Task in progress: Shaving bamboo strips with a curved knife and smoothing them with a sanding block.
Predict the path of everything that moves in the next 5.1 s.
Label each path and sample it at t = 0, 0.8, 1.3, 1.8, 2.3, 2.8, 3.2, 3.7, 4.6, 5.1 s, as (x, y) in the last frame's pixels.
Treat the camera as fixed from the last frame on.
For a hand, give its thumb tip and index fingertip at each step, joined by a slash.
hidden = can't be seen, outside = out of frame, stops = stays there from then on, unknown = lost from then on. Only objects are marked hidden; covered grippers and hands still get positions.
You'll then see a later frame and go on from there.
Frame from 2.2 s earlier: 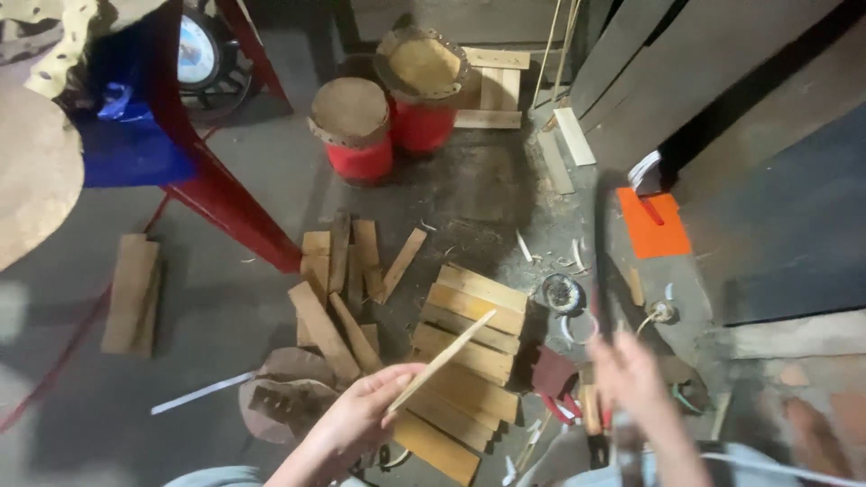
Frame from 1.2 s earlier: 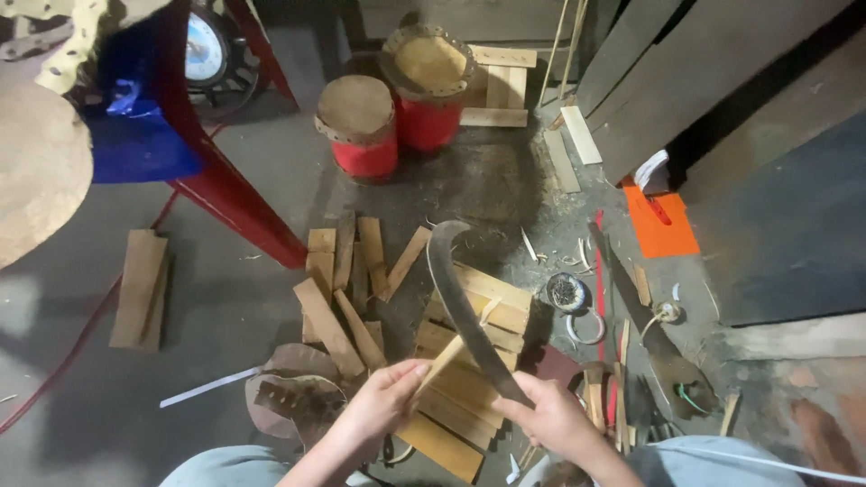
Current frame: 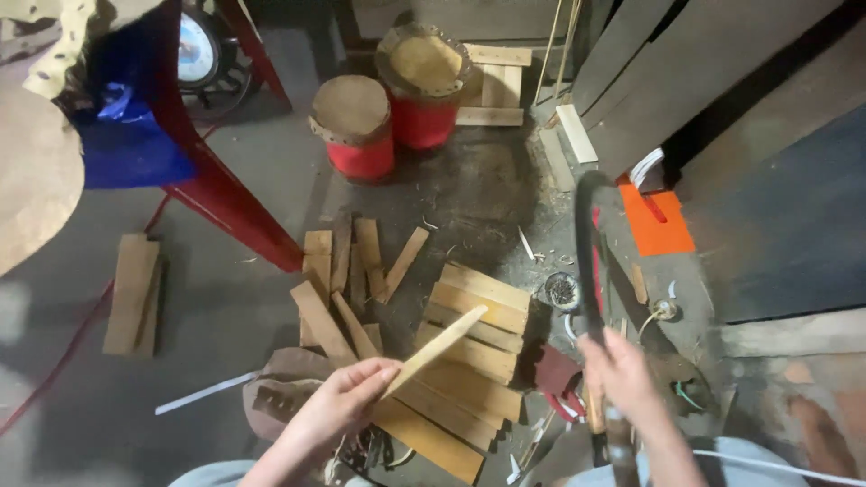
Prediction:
pale bamboo strip: (432, 352) (466, 333) (455, 352) (464, 354) (466, 360) (463, 341) (456, 364) (478, 371) (451, 343) (484, 344)
curved hooked knife: (591, 311) (450, 376) (518, 332) (536, 330) (568, 324) (462, 370) (517, 343) (580, 319) (482, 350) (535, 351)
left hand: (394, 372)/(409, 374) (432, 362)/(439, 374) (425, 366)/(417, 396) (423, 372)/(417, 400) (427, 377)/(419, 404) (430, 363)/(425, 394) (426, 375)/(418, 407) (429, 385)/(411, 410) (459, 360)/(474, 370) (459, 366)/(479, 357)
right hand: (581, 343)/(593, 365) (473, 435)/(468, 416) (517, 395)/(522, 402) (524, 381)/(518, 379) (558, 359)/(578, 376) (481, 428)/(479, 416) (510, 396)/(515, 397) (572, 352)/(559, 333) (490, 398)/(489, 356) (546, 406)/(523, 396)

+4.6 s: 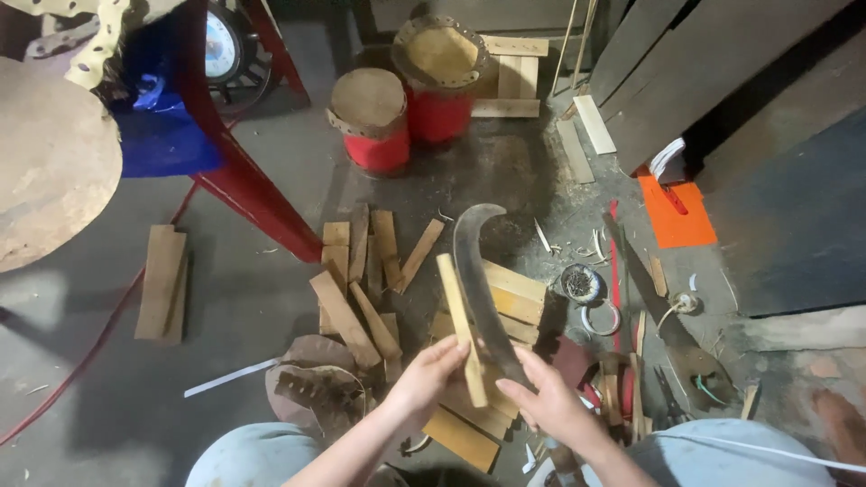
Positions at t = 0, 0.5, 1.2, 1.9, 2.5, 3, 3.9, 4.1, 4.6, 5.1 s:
pale bamboo strip: (461, 330) (495, 331) (469, 339) (489, 330) (485, 342) (477, 324) (488, 335) (494, 331) (497, 339) (494, 327)
curved hooked knife: (492, 338) (545, 338) (494, 350) (475, 360) (568, 325) (581, 319) (462, 367) (480, 359) (465, 366) (438, 385)
left hand: (469, 347)/(484, 357) (469, 352)/(489, 344) (458, 341)/(462, 353) (454, 343)/(457, 359) (448, 351)/(463, 360) (451, 343)/(447, 361) (466, 350)/(461, 367) (467, 346)/(465, 358) (466, 354)/(462, 366) (462, 352)/(465, 353)
right hand: (500, 384)/(499, 344) (556, 393)/(533, 382) (502, 400)/(505, 400) (493, 410)/(491, 403) (556, 362)/(547, 368) (575, 354)/(564, 358) (478, 421)/(472, 403) (486, 406)/(483, 402) (480, 411)/(480, 408) (459, 439)/(453, 420)

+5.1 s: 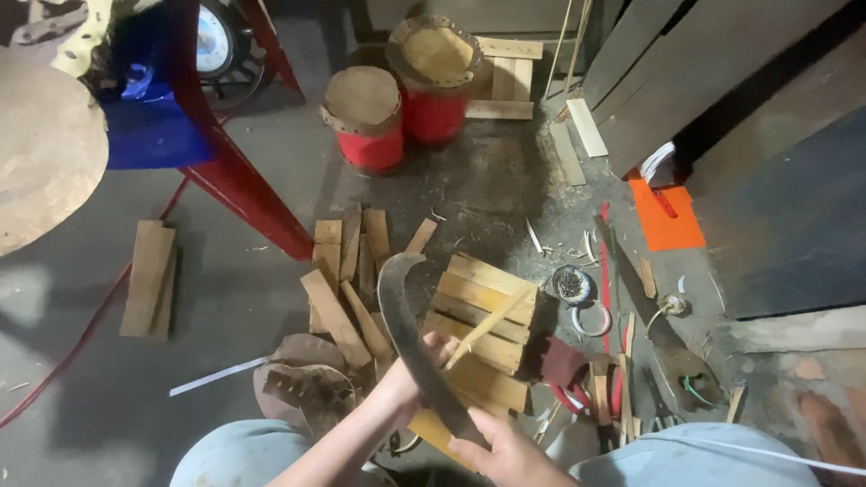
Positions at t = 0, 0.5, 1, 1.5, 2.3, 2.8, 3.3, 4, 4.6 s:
pale bamboo strip: (487, 326) (492, 330) (493, 328) (487, 333) (427, 319) (420, 305) (425, 312) stops
curved hooked knife: (430, 383) (481, 353) (480, 354) (482, 360) (478, 343) (471, 360) (467, 363) stops
left hand: (454, 351)/(458, 351) (454, 350)/(458, 360) (453, 346)/(455, 359) (453, 345)/(458, 358) (426, 325)/(425, 318) (422, 309)/(426, 302) (421, 311)/(418, 322) (418, 318)/(414, 325) (414, 319)/(409, 322)
right hand: (451, 437)/(445, 418) (485, 400)/(481, 395) (482, 403)/(496, 385) (483, 402)/(478, 393) (475, 353)/(471, 371) (483, 394)/(473, 388) (478, 399)/(475, 392) (475, 392)/(470, 393) (471, 383)/(471, 394)

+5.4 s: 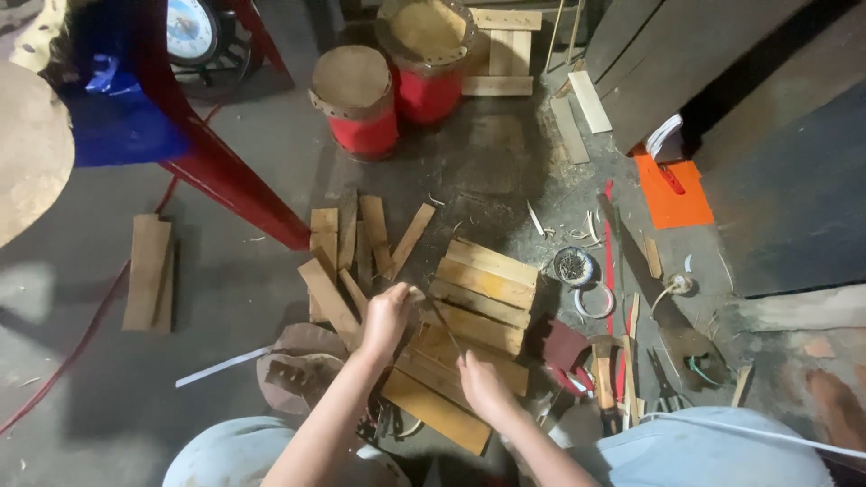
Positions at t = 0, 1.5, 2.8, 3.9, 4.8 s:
pale bamboo strip: (415, 295) (410, 293) (470, 325) (482, 319) (456, 318)
curved hooked knife: (452, 338) (454, 340) (534, 293) (570, 271) (490, 315)
left hand: (410, 293)/(401, 306) (410, 294)/(405, 300) (443, 338)/(445, 342) (462, 346)/(467, 366) (441, 320)/(454, 340)
right hand: (461, 360)/(463, 362) (463, 366)/(468, 360) (531, 320)/(508, 308) (565, 303)/(587, 277) (505, 357)/(514, 326)

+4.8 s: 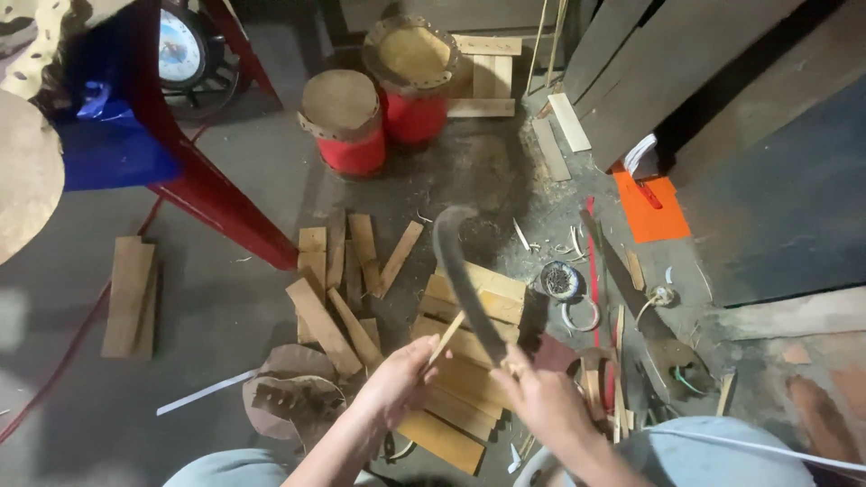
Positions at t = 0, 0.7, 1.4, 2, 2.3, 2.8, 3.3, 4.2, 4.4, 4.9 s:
pale bamboo strip: (451, 333) (450, 322) (446, 340) (454, 333) (443, 324) (448, 314) (444, 293) (446, 316) (453, 308) (454, 314)
curved hooked knife: (484, 330) (479, 333) (477, 332) (482, 322) (465, 329) (527, 292) (547, 296) (493, 332) (455, 355) (469, 347)
left hand: (436, 335)/(450, 356) (431, 332)/(442, 359) (427, 356)/(434, 380) (436, 345)/(433, 372) (431, 332)/(438, 359) (423, 336)/(436, 355) (442, 354)/(449, 331) (425, 330)/(436, 338) (426, 329)/(435, 340) (426, 333)/(433, 345)
right hand: (500, 372)/(508, 340) (493, 382)/(504, 346) (484, 360)/(490, 341) (493, 364)/(500, 345) (482, 369)/(488, 346) (541, 312)/(535, 298) (557, 315)/(542, 295) (493, 372)/(507, 328) (474, 398)/(484, 353) (492, 381)/(503, 339)

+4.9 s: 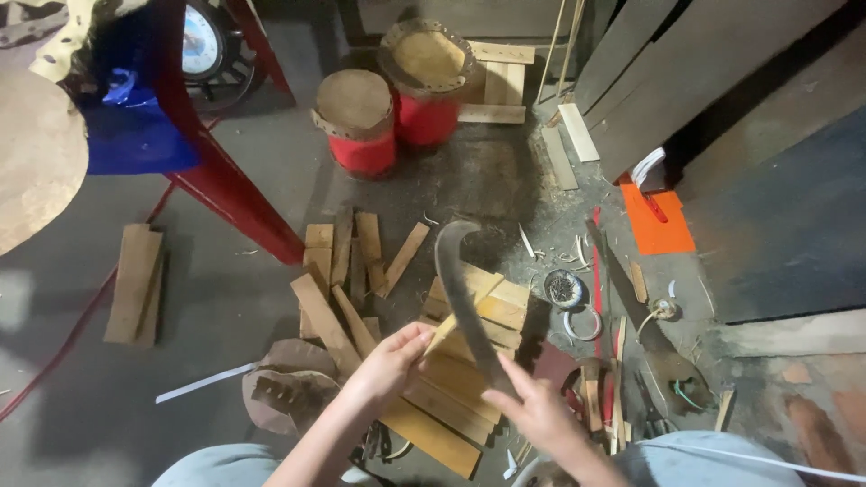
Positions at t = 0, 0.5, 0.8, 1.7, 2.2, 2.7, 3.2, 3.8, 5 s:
pale bamboo strip: (460, 315) (455, 315) (456, 330) (388, 237) (388, 237) (430, 259) (476, 280) (505, 290) (514, 337)
curved hooked knife: (480, 346) (556, 314) (482, 352) (619, 316) (608, 325) stops
reddish-brown sanding block: (553, 365) (553, 365) (553, 365) (553, 365) (553, 365) (548, 354) (510, 287) (527, 333) (556, 277)
left hand: (432, 333)/(438, 346) (432, 349)/(446, 337) (441, 344)/(456, 348) (394, 282)/(388, 314) (388, 273)/(397, 297) (417, 303)/(424, 308) (469, 323)/(477, 335) (502, 340)/(508, 322) (504, 360)/(497, 380)
right hand: (495, 384)/(507, 343) (545, 356)/(553, 324) (481, 402)/(494, 367) (594, 330)/(604, 324) (577, 359)/(596, 349) (550, 351)/(553, 347) (495, 307)/(489, 274) (514, 308)/(481, 305) (531, 293)/(530, 286)

